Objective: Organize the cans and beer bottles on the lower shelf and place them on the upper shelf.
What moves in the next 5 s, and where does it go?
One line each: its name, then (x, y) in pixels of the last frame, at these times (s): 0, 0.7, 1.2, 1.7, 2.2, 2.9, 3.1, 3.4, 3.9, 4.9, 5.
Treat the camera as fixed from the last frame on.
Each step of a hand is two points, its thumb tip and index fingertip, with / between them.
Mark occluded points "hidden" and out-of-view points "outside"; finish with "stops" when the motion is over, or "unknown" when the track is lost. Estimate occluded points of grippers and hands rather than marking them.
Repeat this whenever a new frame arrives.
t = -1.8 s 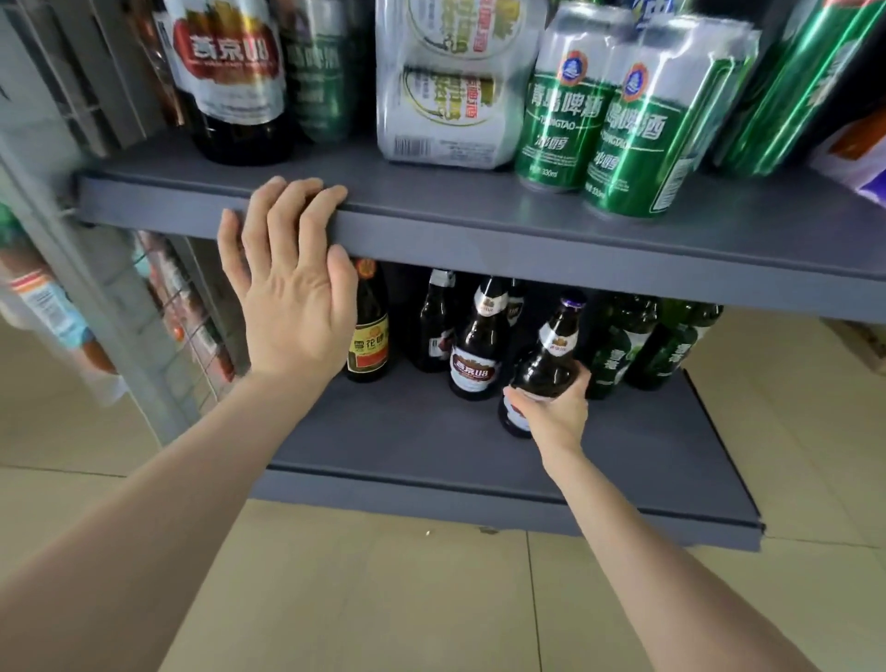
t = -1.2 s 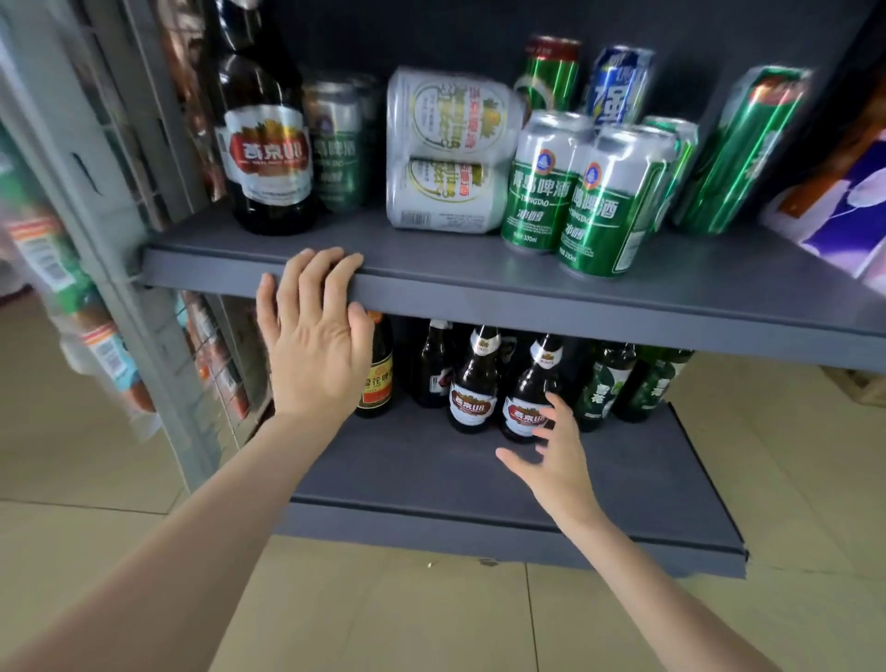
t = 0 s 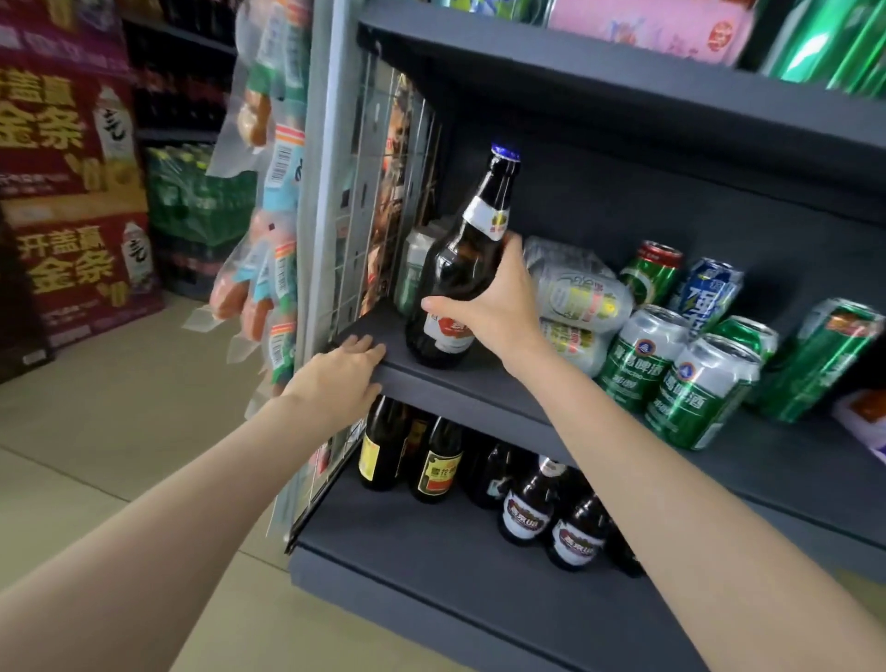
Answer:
brown beer bottle with blue cap: (461, 270) (576, 569) (571, 550) (570, 544) (578, 531) (581, 546) stops
short green and silver Tsingtao can: (699, 394) (699, 394) (699, 394) (699, 394) (699, 394) (699, 394) (701, 392) (712, 402) (758, 423) (852, 398) (852, 398)
short green and silver Tsingtao can: (641, 359) (641, 359) (641, 359) (641, 359) (641, 359) (641, 359) (641, 359) (641, 359) (641, 359) (658, 360) (661, 357)
left hand: (379, 377)/(384, 330) (462, 479)/(485, 403) (465, 464)/(485, 396) (466, 459)/(485, 395) (463, 462)/(484, 397) (522, 448)/(513, 383) (522, 439)/(520, 379) (518, 438)/(516, 381) (520, 433)/(512, 383) (573, 333)/(618, 265) (574, 333)/(618, 265)
right hand: (421, 298)/(477, 240) (546, 608)/(581, 537) (536, 568)/(592, 528) (538, 574)/(599, 533) (543, 563)/(596, 525) (689, 429)/(780, 363) (671, 410)/(739, 346) (679, 420)/(749, 356) (719, 437)/(789, 372) (633, 351)/(660, 306) (632, 349)/(657, 307)

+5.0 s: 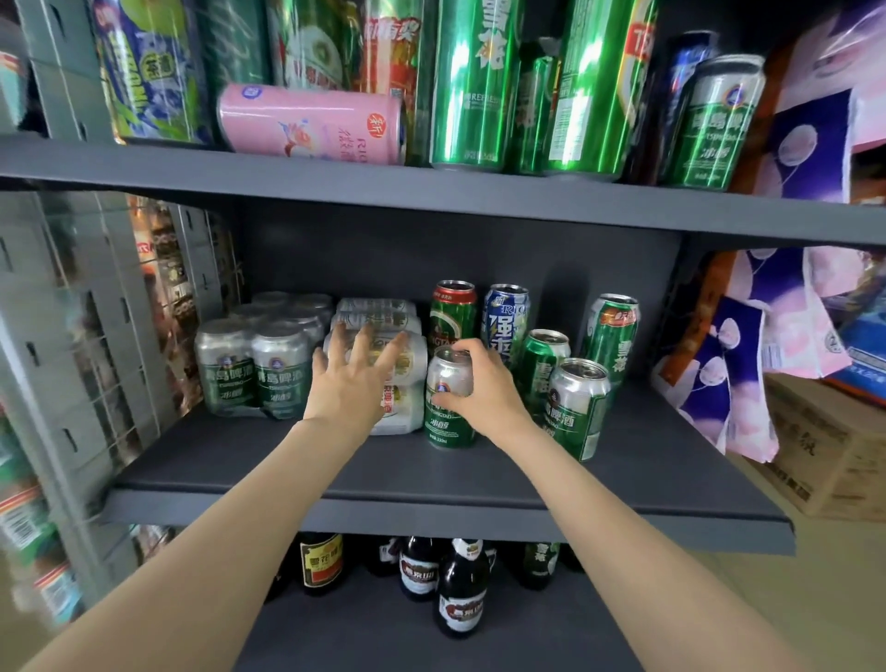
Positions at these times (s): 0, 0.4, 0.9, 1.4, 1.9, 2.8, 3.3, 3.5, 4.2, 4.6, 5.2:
short green and silver Tsingtao can: (451, 398) (484, 409) stops
tall blue RIO can: (504, 323) (504, 323) (497, 318) (513, 290) (519, 309) hidden outside outside outside outside hidden
left hand: (381, 391)/(398, 318) (397, 389)/(396, 326) (388, 411)/(375, 353) (400, 372)/(388, 326) (402, 393)/(423, 328) unknown
right hand: (431, 394)/(447, 346) (465, 407)/(478, 364) (480, 337)/(492, 276) (504, 321)/(504, 258) (555, 312)/(510, 288) unknown

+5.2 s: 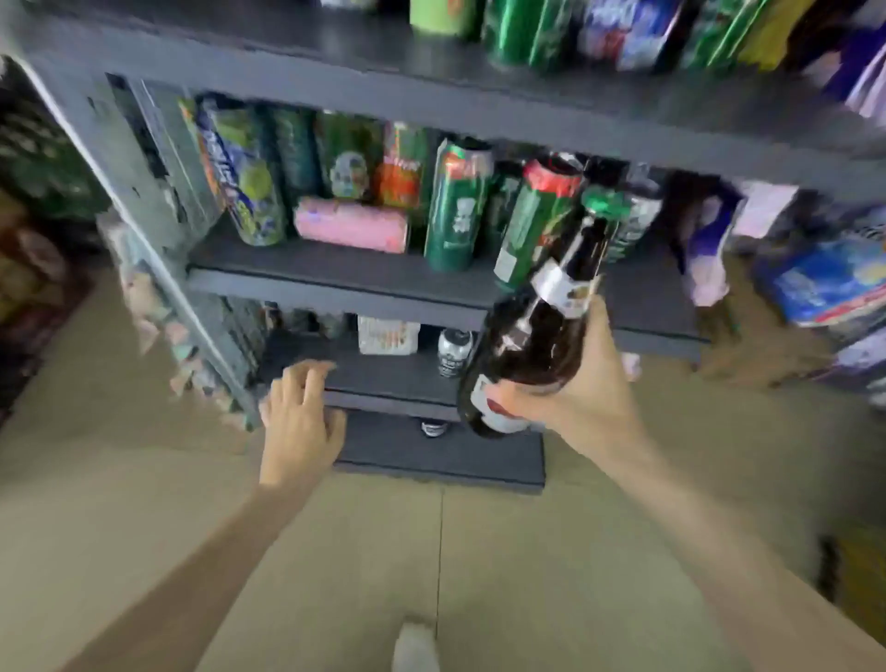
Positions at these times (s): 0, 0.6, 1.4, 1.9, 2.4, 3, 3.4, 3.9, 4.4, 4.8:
brown beer bottle with green cap: (537, 333) (406, 445) (391, 415) (390, 424) stops
white shrink-wrapped six-pack of cans: (388, 335) (388, 335) (388, 335) (388, 335) (387, 322) (375, 320) (373, 324) (369, 342) (385, 327) (385, 327)
left hand: (328, 405)/(330, 365) (344, 417)/(343, 391) (343, 416)/(341, 390) (340, 428)/(341, 404) (320, 403)/(317, 378) (343, 358)/(343, 325) (359, 347)/(353, 310) (361, 374)/(337, 356) (352, 383)/(367, 345) (384, 386)/(387, 335)
right hand: (488, 390)/(534, 302) (393, 466)/(406, 433) (381, 431)/(403, 404) (403, 426)/(418, 408) (364, 360)/(413, 333) (371, 350)/(409, 324) (375, 361)/(400, 330) (375, 372)/(391, 337) (402, 379)/(399, 350) (442, 368)/(446, 335)

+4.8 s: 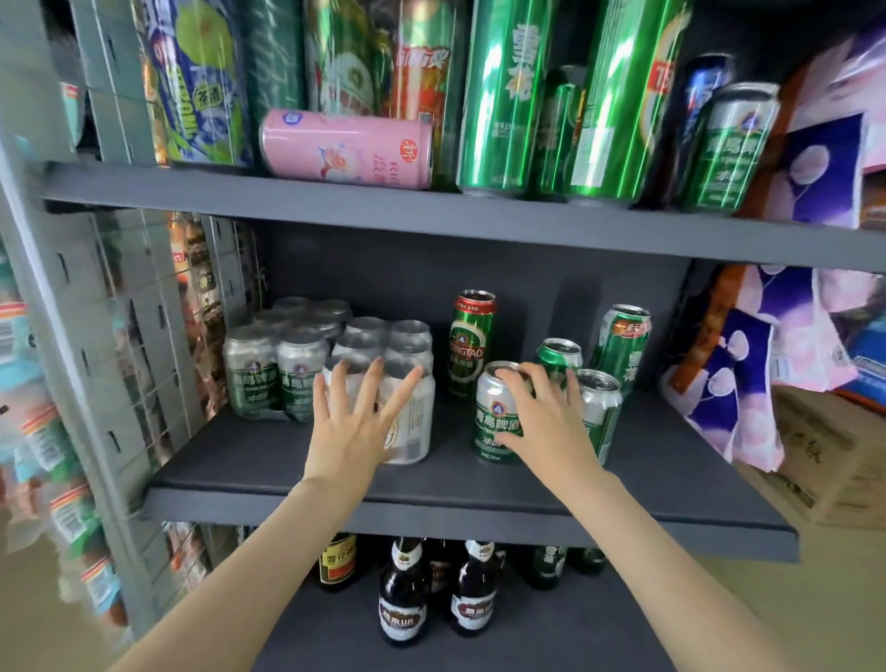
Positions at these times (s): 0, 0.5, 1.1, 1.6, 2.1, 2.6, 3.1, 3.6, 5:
tall green Snow beer can: (620, 352) (625, 344) (635, 356) (680, 396) outside (760, 64) (698, 85) (689, 77) (689, 77)
short green and silver Tsingtao can: (728, 150) (728, 150) (728, 150) (728, 150) (728, 150) (728, 150) (728, 150) (724, 153) (743, 139)
brown beer bottle with purple cap: hidden hidden (653, 111) (653, 111) (653, 111) (653, 111) (653, 111) (653, 111) (672, 114)
left hand: (396, 479)/(402, 365) (426, 409)/(419, 334) (426, 406)/(424, 338) (429, 407)/(426, 338) (474, 280)/(498, 232) (593, 105)/(571, 46) (644, 132)/(655, 19) (633, 142)/(634, 81) (635, 136)/(643, 64)
right hand: (497, 430)/(498, 366) (597, 356)/(626, 317) (621, 352)/(656, 329) (663, 386)/(712, 375) (865, 49)/outside outside (648, 162)/(671, 141) (701, 170)/(729, 90) (648, 121)/(661, 96)

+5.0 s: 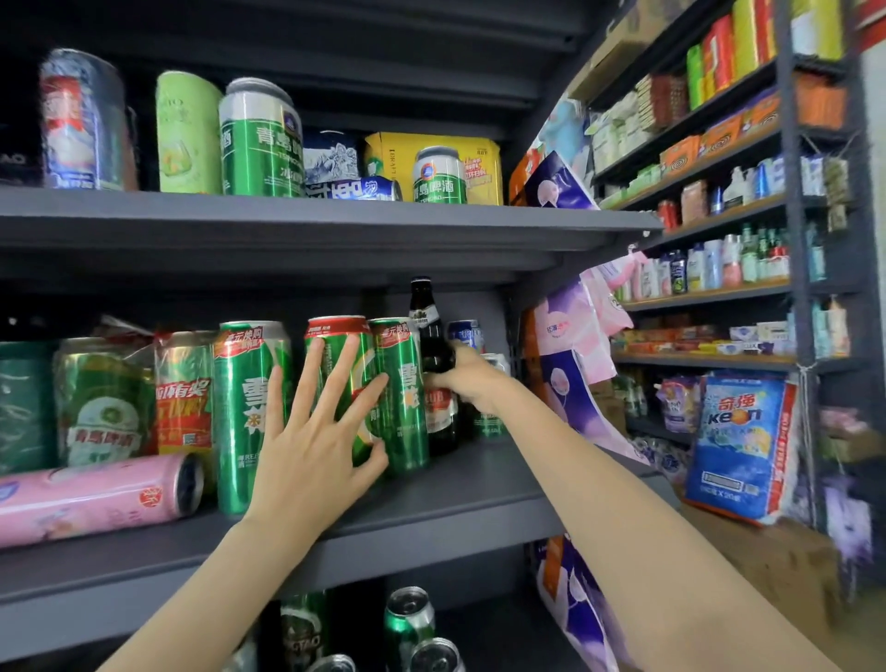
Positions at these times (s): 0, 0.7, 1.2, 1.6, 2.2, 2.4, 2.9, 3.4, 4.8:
brown beer bottle with purple cap: (433, 377) (464, 376) outside outside outside outside outside outside outside
left hand: (375, 438)/(373, 376) (374, 435)/(370, 375) (264, 606)/(268, 529) outside outside outside outside outside outside
right hand: (415, 387)/(427, 358) (430, 398)/(451, 345) unknown

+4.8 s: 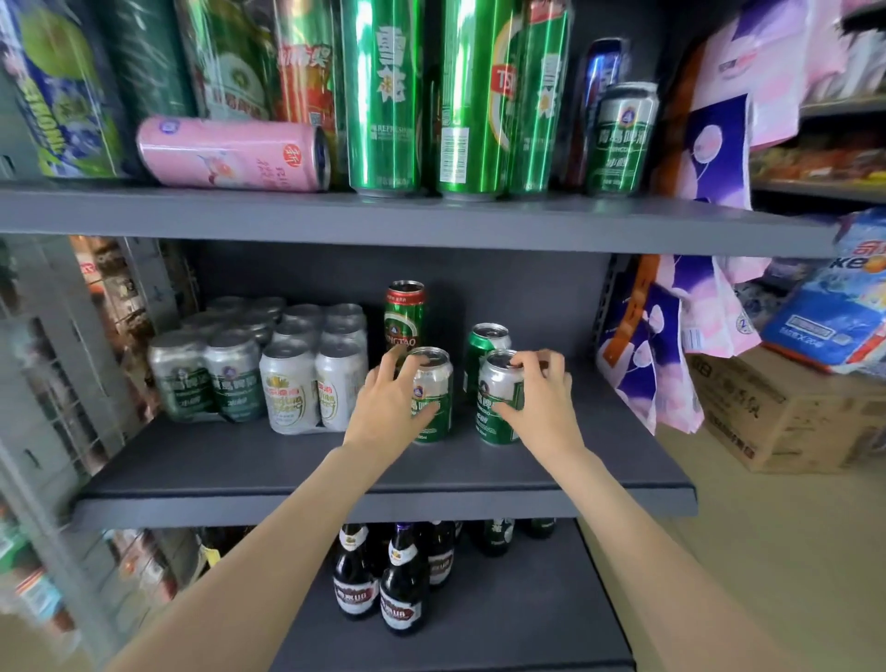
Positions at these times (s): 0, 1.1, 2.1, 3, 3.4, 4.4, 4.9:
short green and silver Tsingtao can: (620, 140) (620, 140) (620, 140) (620, 140) (620, 140) (673, 123) (563, 392)
tall green Tsingtao can with red top: (404, 321) (384, 346) (395, 361) (627, 103) (579, 110) (581, 96) (581, 96)
left hand: (431, 398)/(421, 355) (326, 380)/(332, 327) (378, 447)/(352, 361) (492, 117)/(482, 17) (484, 179)/(490, 27) (501, 150)/(497, 60) (398, 420)/(416, 381)
right hand: (497, 401)/(510, 359) (371, 344)/(371, 305) (390, 364)/(421, 309) (607, 28)/outside (568, 88)/(608, 35) (669, 97)/outside (545, 396)/(579, 355)

